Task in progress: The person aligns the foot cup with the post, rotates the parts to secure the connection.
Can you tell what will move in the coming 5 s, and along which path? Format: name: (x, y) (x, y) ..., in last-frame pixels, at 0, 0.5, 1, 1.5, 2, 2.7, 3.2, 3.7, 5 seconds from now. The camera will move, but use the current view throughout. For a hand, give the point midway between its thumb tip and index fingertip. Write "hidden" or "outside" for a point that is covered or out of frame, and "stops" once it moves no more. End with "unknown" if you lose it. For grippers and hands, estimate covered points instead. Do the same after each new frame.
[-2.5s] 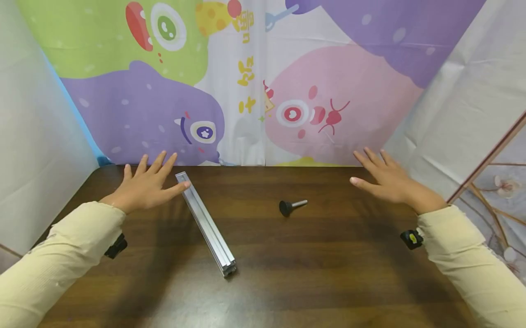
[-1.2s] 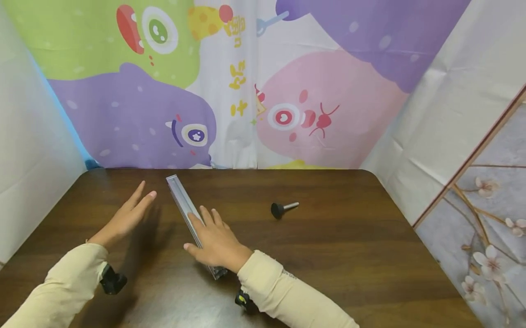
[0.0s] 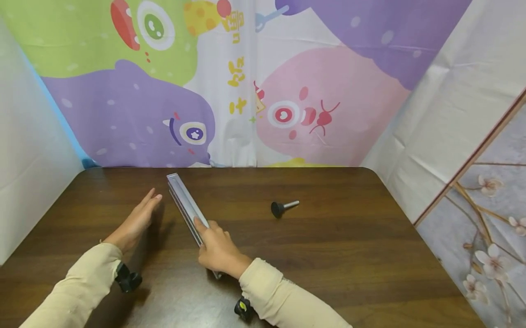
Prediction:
silver aluminum post: (194, 224) (195, 225) (190, 222) (188, 221) (194, 210) (222, 199) (245, 214) (262, 227) (271, 235)
left hand: (161, 189) (162, 188) (171, 182) (169, 183) (172, 172) (211, 161) (237, 180) (257, 201) (264, 238)
right hand: (200, 228) (203, 225) (200, 223) (201, 223) (213, 219) (235, 222) (252, 235) (261, 245) (264, 261)

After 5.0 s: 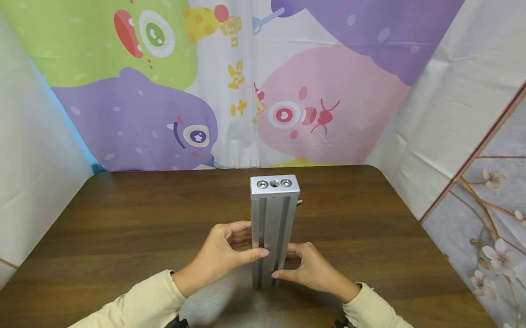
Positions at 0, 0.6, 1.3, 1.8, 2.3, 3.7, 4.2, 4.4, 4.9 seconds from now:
black foot cup with threaded stem: (298, 202) (298, 202) hidden hidden hidden (305, 175) (307, 155) (304, 154) hidden
left hand: (265, 236) (265, 237) (264, 239) (264, 239) (264, 239) (260, 253) stops
right hand: (266, 259) (277, 248) (282, 201) unknown

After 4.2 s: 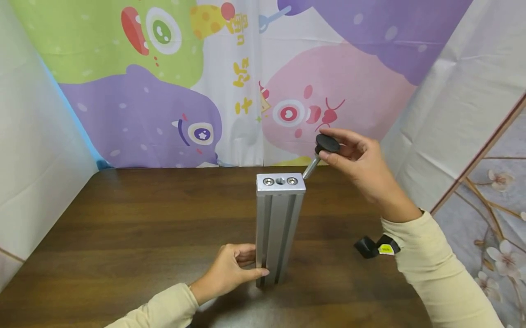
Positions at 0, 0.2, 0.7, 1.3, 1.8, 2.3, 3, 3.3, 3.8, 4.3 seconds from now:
black foot cup with threaded stem: (322, 151) (325, 141) (315, 122) (290, 138) (288, 140) (285, 144) stops
right hand: (315, 144) (318, 133) (310, 112) (283, 126) (281, 131) (277, 137) (279, 135) (275, 143) stops

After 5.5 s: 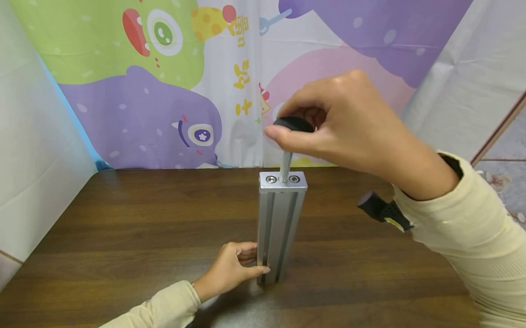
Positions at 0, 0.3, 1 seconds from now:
right hand: (272, 136) (272, 135) (274, 147)

